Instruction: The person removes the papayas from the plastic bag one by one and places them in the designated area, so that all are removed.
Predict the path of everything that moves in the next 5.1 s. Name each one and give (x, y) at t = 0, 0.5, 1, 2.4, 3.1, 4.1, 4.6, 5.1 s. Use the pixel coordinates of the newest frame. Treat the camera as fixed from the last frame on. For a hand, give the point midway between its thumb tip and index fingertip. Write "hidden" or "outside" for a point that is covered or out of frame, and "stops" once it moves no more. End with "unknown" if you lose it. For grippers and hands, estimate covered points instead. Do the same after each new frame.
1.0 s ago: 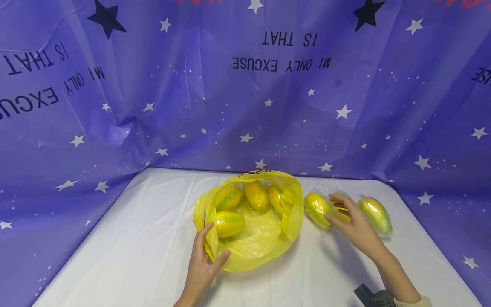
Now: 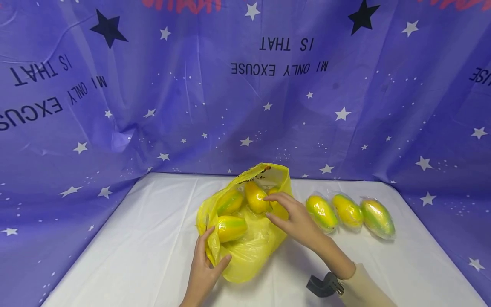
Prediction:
yellow-green papaya in clear wrap: (231, 229) (231, 229) (231, 229) (230, 227) (231, 224) (246, 213) (259, 212) (277, 215)
right hand: (264, 208) (249, 215) (237, 221) (225, 229) (231, 222) (246, 214) (259, 212) (279, 215)

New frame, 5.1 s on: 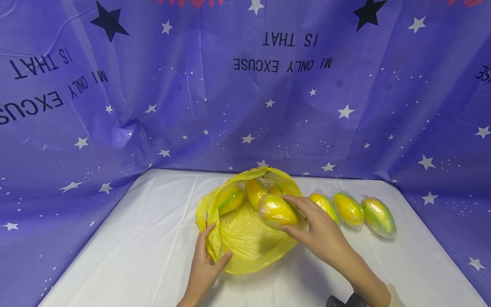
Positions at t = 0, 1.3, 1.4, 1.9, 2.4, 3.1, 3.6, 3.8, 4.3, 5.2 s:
yellow-green papaya in clear wrap: (279, 213) (317, 226) (320, 228) (324, 231) (326, 236) (324, 240) stops
right hand: (281, 213) (319, 225) (321, 226) (327, 230) (328, 233) (325, 237) stops

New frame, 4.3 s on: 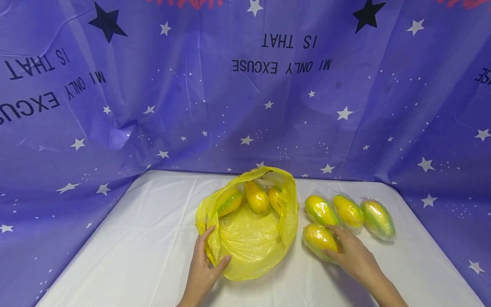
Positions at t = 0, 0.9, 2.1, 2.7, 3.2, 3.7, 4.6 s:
right hand: (324, 239) (323, 240) (295, 202) (265, 192) (251, 192) stops

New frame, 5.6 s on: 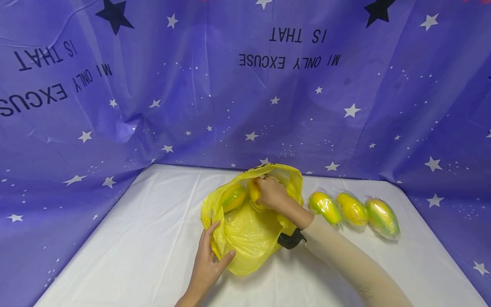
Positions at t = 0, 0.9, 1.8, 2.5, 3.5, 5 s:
yellow-green papaya in clear wrap: (259, 194) (260, 197) (275, 195) (302, 204) (340, 224) (365, 241)
right hand: (253, 191) (256, 194) (272, 193) (301, 202) (341, 221) (366, 238)

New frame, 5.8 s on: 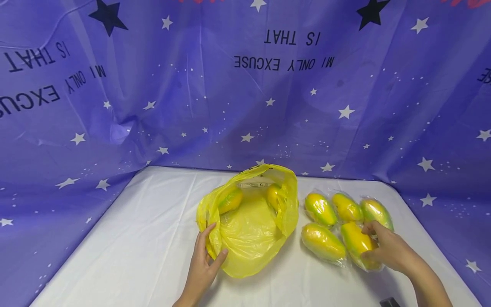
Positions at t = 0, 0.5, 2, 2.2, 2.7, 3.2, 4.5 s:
right hand: (362, 245) (362, 244) (361, 241) (359, 234) (343, 220) (302, 205) (241, 191)

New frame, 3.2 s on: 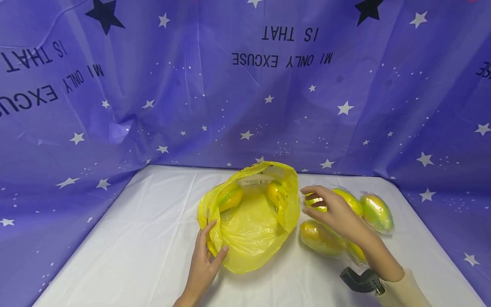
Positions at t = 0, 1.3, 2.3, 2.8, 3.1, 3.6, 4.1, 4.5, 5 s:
yellow-green papaya in clear wrap: (230, 198) (230, 198) (229, 197) (229, 198) (229, 199) (230, 199) (232, 203) (234, 205) (242, 207)
right hand: (301, 201) (240, 189) (227, 196) (227, 197) (227, 199) (229, 199) (232, 203) (237, 203) (246, 208)

